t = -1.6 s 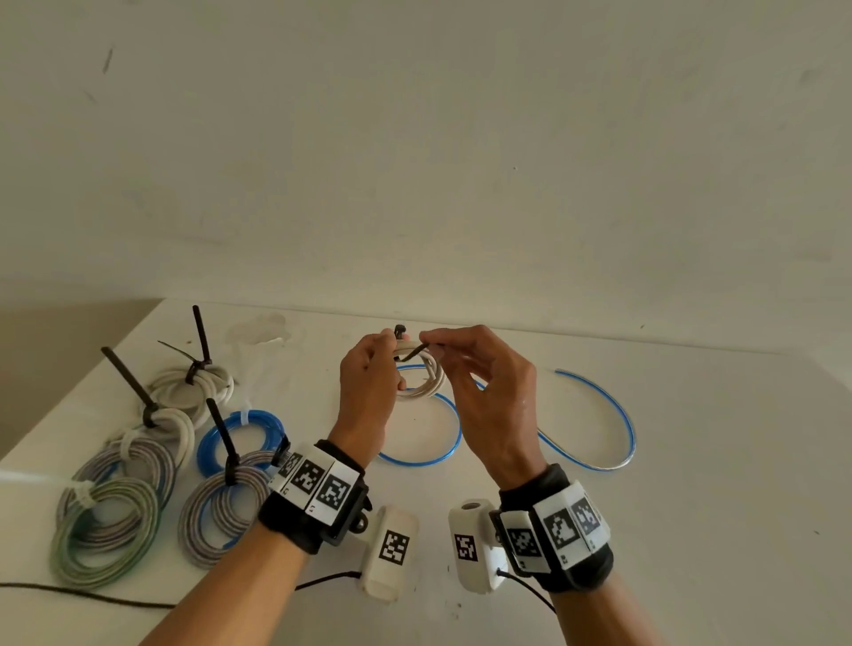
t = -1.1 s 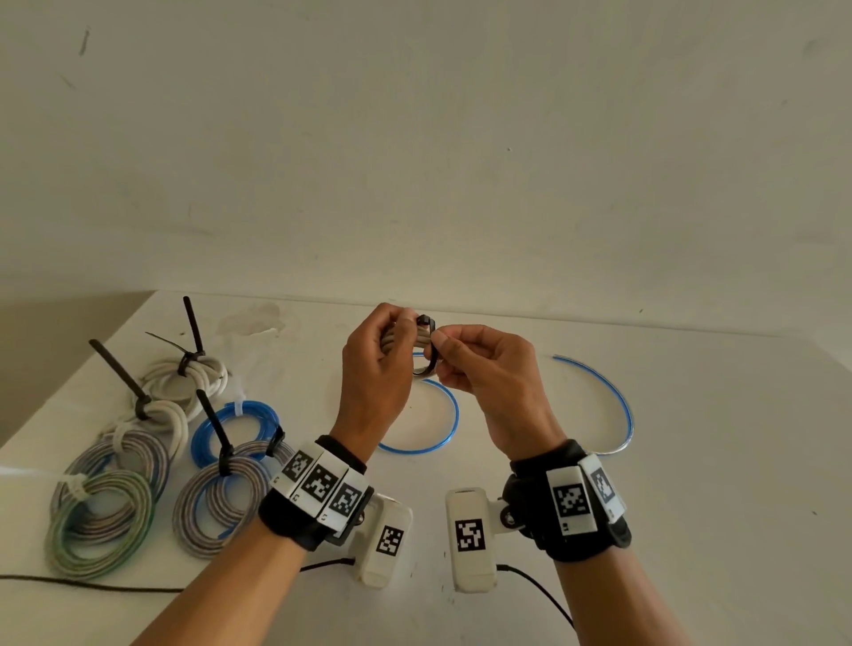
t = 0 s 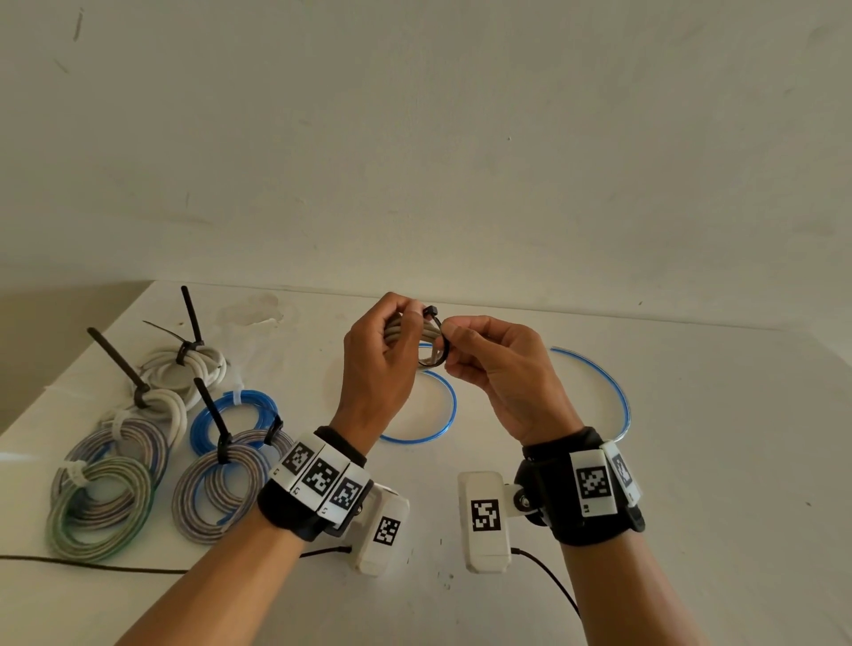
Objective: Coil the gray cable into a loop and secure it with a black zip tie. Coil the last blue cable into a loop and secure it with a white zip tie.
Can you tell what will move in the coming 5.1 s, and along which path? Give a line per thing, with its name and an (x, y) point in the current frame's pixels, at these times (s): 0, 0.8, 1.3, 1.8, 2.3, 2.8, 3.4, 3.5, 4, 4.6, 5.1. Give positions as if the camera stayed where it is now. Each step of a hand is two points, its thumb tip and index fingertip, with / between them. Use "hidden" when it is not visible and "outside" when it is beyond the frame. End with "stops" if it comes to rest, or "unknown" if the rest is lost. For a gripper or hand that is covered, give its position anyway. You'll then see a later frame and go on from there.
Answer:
coiled gray cable: (419, 337) (443, 341) (472, 368) (484, 388) (479, 379) (484, 387) (480, 406) (480, 405) (415, 342) (212, 507) (181, 521)
black zip tie: (442, 337) (470, 335) (486, 348) (497, 338) (483, 328) (496, 332) (495, 335) (496, 335) (428, 303) (230, 425) (209, 480)
left hand: (413, 304)/(423, 321) (455, 315)/(457, 325) (477, 324)/(485, 338) (475, 335)/(483, 361) (456, 327)/(479, 336) (468, 332)/(480, 359) (486, 355)/(471, 373) (488, 357)/(473, 373) (446, 354)/(403, 319) (198, 479)/(222, 473) (153, 448)/(159, 443)
right hand: (454, 328)/(441, 332) (478, 310)/(458, 315) (510, 297)/(490, 321) (532, 282)/(521, 313) (503, 304)/(495, 302) (514, 301)/(506, 305) (514, 303)/(508, 306) (515, 304)/(507, 307) (472, 289)/(470, 299) (250, 429)/(252, 433) (245, 449)/(268, 454)

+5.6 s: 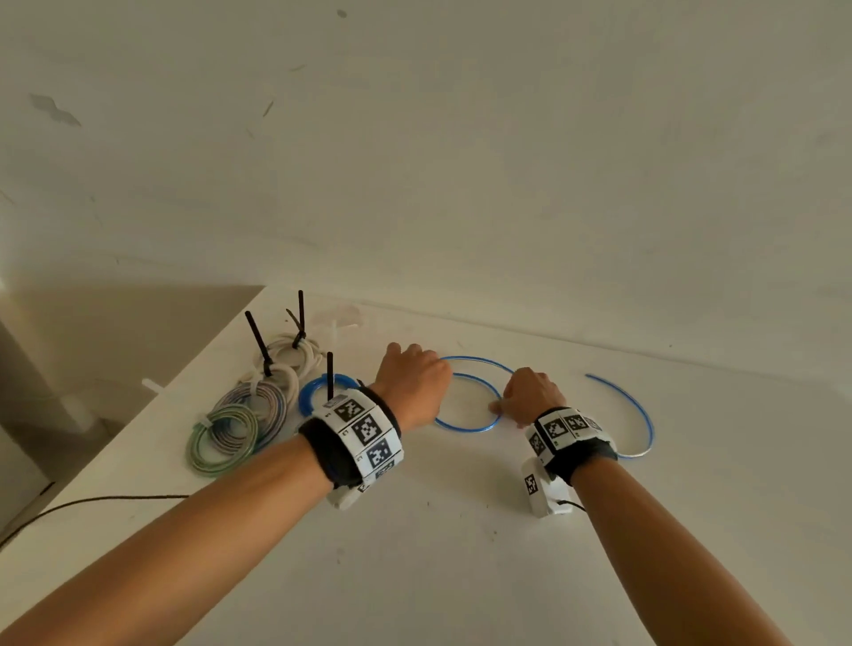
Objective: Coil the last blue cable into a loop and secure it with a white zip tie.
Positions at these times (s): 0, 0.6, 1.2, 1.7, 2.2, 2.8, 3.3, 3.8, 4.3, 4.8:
blue cable: (501, 394) (540, 356) (581, 415) (564, 377) (529, 350) (515, 336) (532, 329) (506, 320) (519, 332) (513, 326)
left hand: (426, 385)/(435, 379) (512, 343)/(508, 352) (507, 344)/(506, 333) (492, 338)/(532, 337) (470, 306)/(499, 268) (461, 325)/(427, 313) (467, 331)/(461, 329) (466, 320)/(469, 318) (480, 353)/(485, 340) (485, 341)/(485, 328)
right hand: (491, 409)/(510, 403) (541, 310)/(554, 297) (550, 312)/(553, 311) (559, 342)/(541, 328) (516, 305)/(509, 332) (519, 316)/(529, 306) (542, 324)/(552, 312) (517, 328)/(526, 316) (503, 341)/(498, 330) (506, 333)/(510, 322)

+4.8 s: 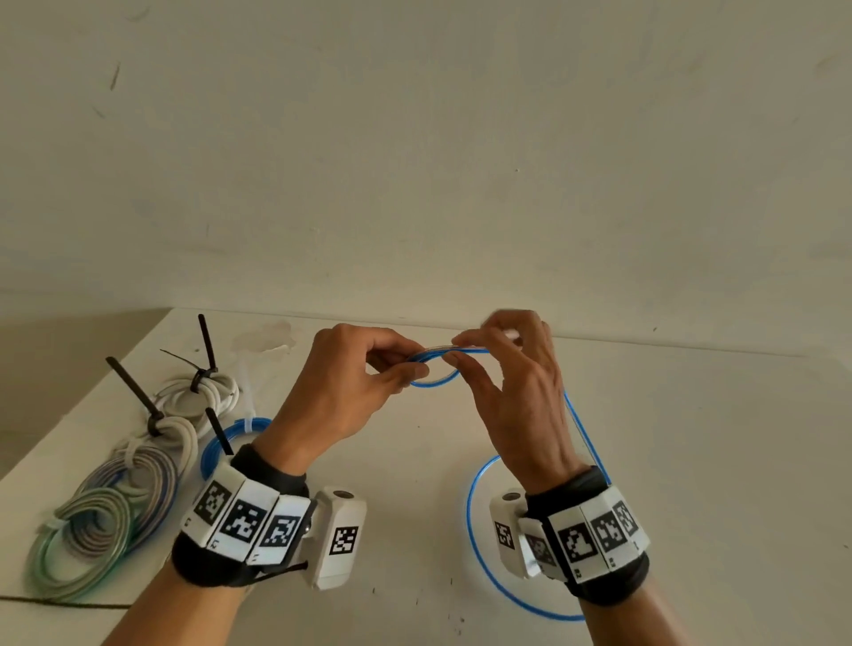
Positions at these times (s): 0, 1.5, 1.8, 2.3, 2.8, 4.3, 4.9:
blue cable: (447, 362) (435, 410) (406, 350) (431, 383) (417, 347) (417, 394) (431, 351)
left hand: (426, 368)/(425, 350) (429, 338)/(433, 378) (367, 289)/(383, 314) (425, 320)/(425, 375) (383, 299)/(394, 352) (409, 337)/(413, 392) (396, 305)/(421, 356)
right hand: (454, 354)/(458, 338) (438, 375)/(431, 373) (439, 352)/(439, 349) (450, 354)/(437, 338) (447, 350)/(448, 340) (441, 370)/(430, 357) (467, 339)/(460, 325)

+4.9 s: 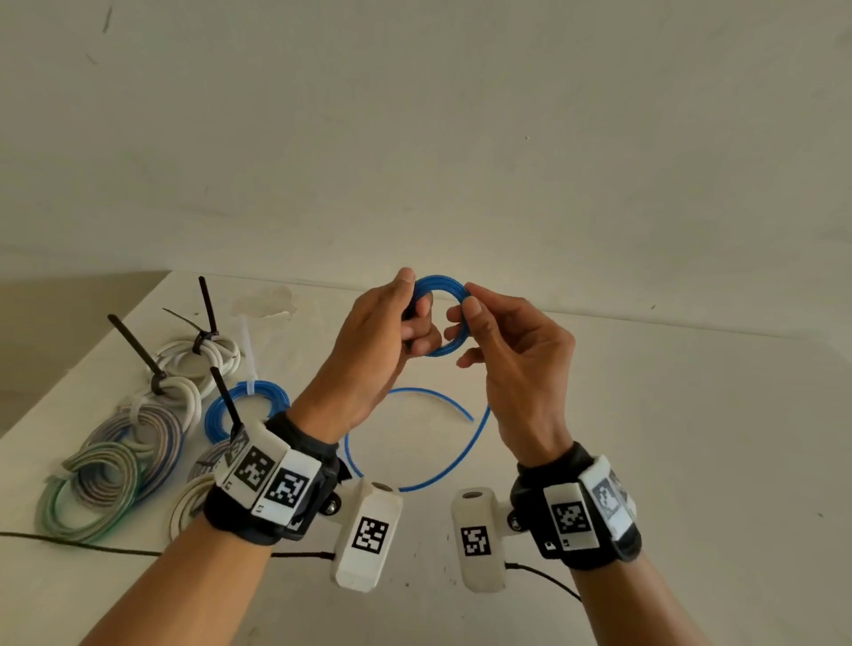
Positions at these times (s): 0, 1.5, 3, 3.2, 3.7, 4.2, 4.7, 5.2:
blue cable: (437, 316) (449, 314) (430, 340) (429, 351) (425, 305) (437, 355) (428, 306) (441, 358)
left hand: (403, 269)/(426, 320) (432, 297)/(443, 292) (426, 279)/(444, 297) (426, 286)/(440, 310) (388, 257)/(406, 271) (438, 311)/(444, 317) (409, 269)/(421, 268) (444, 310)/(443, 326)
right hand: (473, 305)/(466, 291) (484, 300)/(488, 294) (453, 334)/(441, 294) (442, 339)/(430, 303) (451, 321)/(459, 305) (461, 322)/(453, 310) (461, 314)/(466, 296) (456, 333)/(447, 322)

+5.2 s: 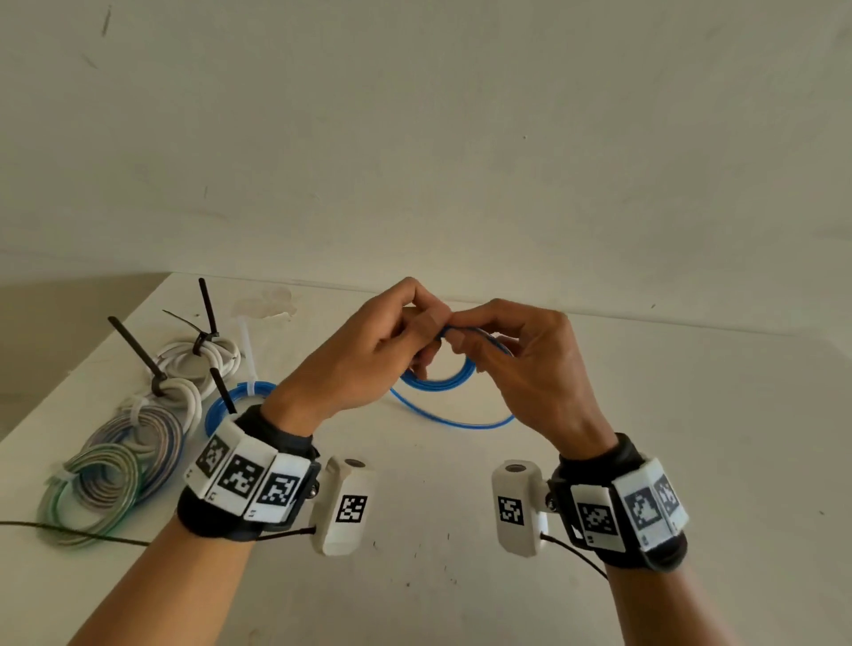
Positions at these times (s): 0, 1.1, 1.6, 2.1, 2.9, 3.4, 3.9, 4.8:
blue cable: (439, 358) (442, 332) (428, 302) (437, 357) (433, 318) (442, 344) (443, 294) (445, 300)
left hand: (443, 310)/(442, 326) (440, 291)/(436, 298) (409, 280)/(431, 266) (440, 300)/(435, 324) (394, 265)/(413, 279) (436, 299)/(439, 310) (406, 258)/(421, 271) (433, 298)/(434, 283)
right hand: (455, 333)/(445, 323) (468, 307)/(465, 292) (483, 295)/(473, 285) (462, 321)/(450, 314) (473, 305)/(472, 303) (470, 307)/(459, 296) (477, 299)/(489, 284) (481, 298)/(483, 283)

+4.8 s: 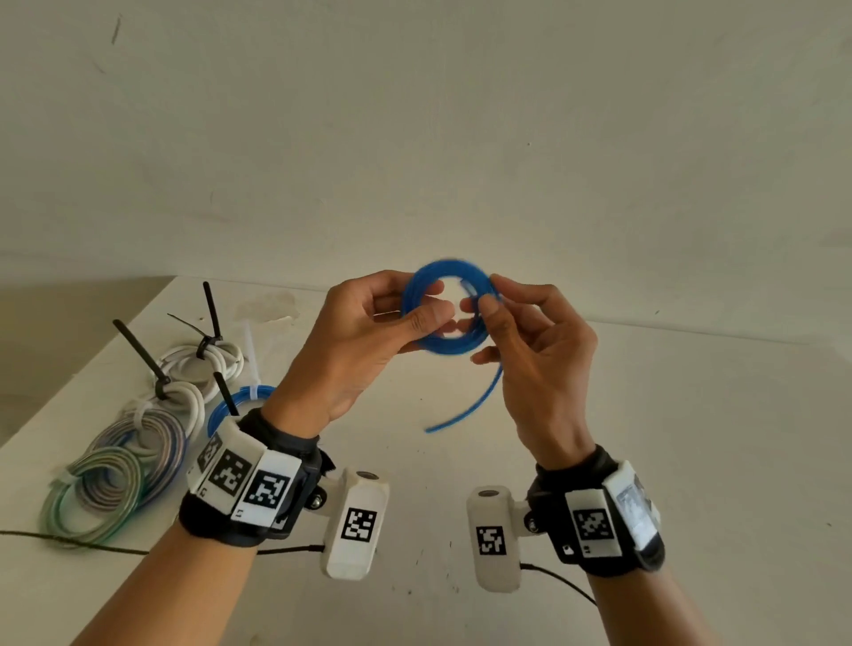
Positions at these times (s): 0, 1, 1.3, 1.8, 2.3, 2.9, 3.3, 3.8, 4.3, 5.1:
blue cable: (450, 306) (431, 319) (429, 315) (447, 358) (434, 324) (435, 365) (424, 343) (431, 348) (443, 378) (771, 631)
left hand: (438, 304)/(439, 289) (399, 268)/(415, 292) (393, 267)/(411, 283) (449, 343)/(455, 327) (425, 310)/(432, 293) (438, 307)/(441, 331) (412, 283)/(415, 304) (434, 312)/(432, 304) (446, 303)/(448, 367) (829, 585)/(807, 618)
right hand: (486, 305)/(488, 289) (483, 303)/(471, 279) (479, 308)/(477, 300) (480, 326)/(459, 308) (484, 309)/(490, 316) (464, 334)/(450, 318) (466, 316)/(458, 307) (465, 331)/(463, 309) (465, 358)/(459, 341) outside

